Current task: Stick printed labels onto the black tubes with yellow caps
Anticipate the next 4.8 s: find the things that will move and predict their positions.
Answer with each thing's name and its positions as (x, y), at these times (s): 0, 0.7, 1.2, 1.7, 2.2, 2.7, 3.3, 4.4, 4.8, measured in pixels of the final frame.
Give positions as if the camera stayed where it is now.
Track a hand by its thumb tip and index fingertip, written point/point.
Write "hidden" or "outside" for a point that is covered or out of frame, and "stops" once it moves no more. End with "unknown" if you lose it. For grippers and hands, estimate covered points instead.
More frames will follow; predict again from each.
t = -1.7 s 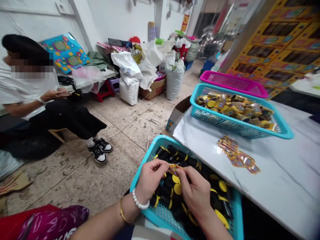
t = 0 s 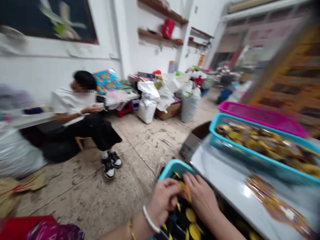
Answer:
printed orange label: (185, 191) (185, 193) (186, 196) (187, 199) (189, 196) (182, 195) (181, 196) (190, 203) (186, 196)
black tube with yellow cap: hidden (203, 204) (199, 203) (198, 206) (203, 206) (205, 212) (200, 210) (200, 205) (200, 204)
left hand: (184, 187)/(180, 190) (186, 190)/(184, 192) (185, 191)/(183, 196) (185, 191)/(184, 199) (184, 190)/(184, 192) (188, 195)/(185, 193) (187, 196)/(186, 192) (190, 201)/(190, 202) (186, 195)/(183, 197)
right hand: (189, 187)/(183, 184) (202, 205)/(198, 192) (195, 204)/(189, 190) (193, 206)/(190, 196) (197, 207)/(200, 200) (200, 215)/(203, 206) (202, 204)/(199, 204) (194, 207)/(194, 209) (202, 208)/(200, 196)

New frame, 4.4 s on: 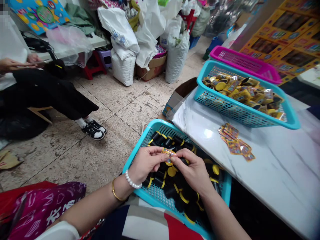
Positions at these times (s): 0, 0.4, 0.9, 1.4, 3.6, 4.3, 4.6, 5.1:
printed orange label: (169, 155) (166, 150) (166, 154) (171, 151) (167, 149) (169, 157) stops
black tube with yellow cap: (178, 155) (178, 154) (176, 158) (179, 156) (170, 152) (169, 160) stops
left hand: (170, 154)/(170, 154) (165, 149)/(163, 151) (166, 150)/(165, 152) (165, 148)/(165, 146) unknown
right hand: (173, 157)/(172, 159) (180, 157)/(178, 148) (175, 161)/(175, 155) (177, 160)/(179, 153) (173, 149)/(173, 151) (174, 163)/(173, 162) stops

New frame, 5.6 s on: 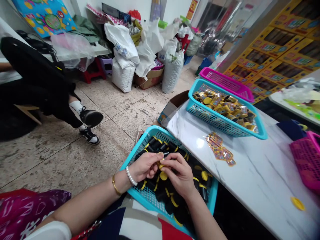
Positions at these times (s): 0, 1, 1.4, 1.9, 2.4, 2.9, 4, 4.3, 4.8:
printed orange label: hidden hidden (221, 150) (163, 157) (166, 160) (168, 158) (159, 152) (159, 153) (161, 156)
black tube with yellow cap: hidden hidden hidden hidden hidden hidden (168, 150) (174, 156) (170, 158)
left hand: (164, 153)/(160, 163) (163, 156)/(161, 161) (171, 159)/(168, 164) (167, 158)/(165, 157) (162, 152)/(161, 157) (164, 155)/(163, 159) (159, 150)/(155, 151) (158, 150)/(157, 150) (160, 152)/(159, 153)
right hand: (165, 167)/(162, 164) (238, 130)/(235, 128) (223, 153)/(220, 153) unknown

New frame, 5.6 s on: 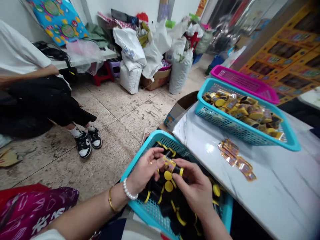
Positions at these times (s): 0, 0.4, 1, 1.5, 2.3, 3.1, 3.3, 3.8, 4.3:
printed orange label: (169, 164) (164, 164) (163, 163) (162, 164) hidden hidden hidden hidden hidden
black tube with yellow cap: (177, 170) (167, 166) (166, 166) (164, 168) hidden hidden hidden hidden hidden
printed orange label: hidden hidden hidden hidden hidden (233, 153) (234, 153) (182, 165) (172, 171)
left hand: (166, 160)/(165, 155) (171, 169)/(170, 162) (168, 161)/(169, 161) (162, 154)/(161, 162) (171, 188)/(171, 172) (169, 172)/(168, 170) (164, 166)/(163, 164) (179, 176)/(177, 173) (167, 161)/(166, 169)
right hand: (176, 174)/(178, 165) (175, 174)/(173, 161) (170, 172)/(170, 159) (166, 165)/(166, 161) (273, 120)/(274, 112) (239, 150)/(236, 150) (237, 148)/(235, 147) (193, 174)/(189, 171) (178, 164)/(178, 174)

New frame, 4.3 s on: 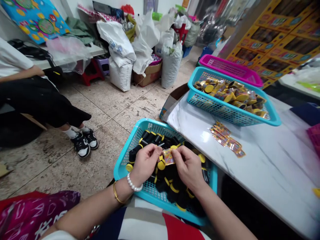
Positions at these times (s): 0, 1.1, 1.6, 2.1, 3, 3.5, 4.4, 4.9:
printed orange label: (169, 157) (165, 155) (164, 148) (163, 149) (161, 152) (161, 150) (160, 153) (162, 156)
black tube with yellow cap: hidden hidden (174, 166) (175, 169) (171, 154) (169, 153) (169, 157) (165, 158)
left hand: (162, 148)/(162, 156) (164, 149)/(161, 153) (164, 150)/(163, 150) (160, 147)/(159, 148) (159, 146)/(159, 150) (160, 146)/(160, 151) (162, 150)/(162, 150) (165, 153)/(166, 153)
right hand: (174, 150)/(175, 159) (173, 155)/(171, 157) (173, 170)/(173, 160) (178, 171)/(172, 163) (170, 155)/(168, 150) (171, 151)/(170, 148) (170, 160)/(169, 151) (168, 163)/(166, 153)

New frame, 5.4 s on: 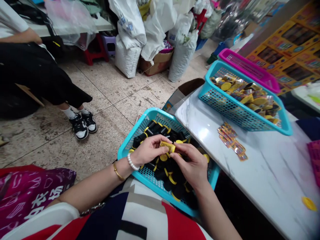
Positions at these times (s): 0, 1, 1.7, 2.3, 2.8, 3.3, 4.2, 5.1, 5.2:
printed orange label: (167, 147) (217, 119) hidden hidden hidden hidden hidden hidden hidden
black tube with yellow cap: (169, 148) (217, 119) hidden hidden hidden hidden hidden hidden hidden
printed orange label: hidden hidden hidden (239, 138) (167, 145) (165, 144) (170, 147) stops
printed orange label: hidden hidden hidden (238, 140) (169, 150) (217, 137) (214, 139) stops
left hand: (171, 148)/(172, 145) (175, 151)/(175, 151) (157, 126)/(155, 126) (168, 142)/(167, 143) (166, 142)/(165, 148) (165, 141)/(162, 147) (162, 139)/(164, 147) (161, 138)/(160, 141) (162, 138)/(161, 142)
right hand: (173, 153)/(173, 145) (223, 126)/(221, 116) (257, 143)/(253, 140) (233, 140)/(231, 137) (171, 146)/(173, 141) (218, 133)/(219, 141) (177, 145)/(176, 151) stops

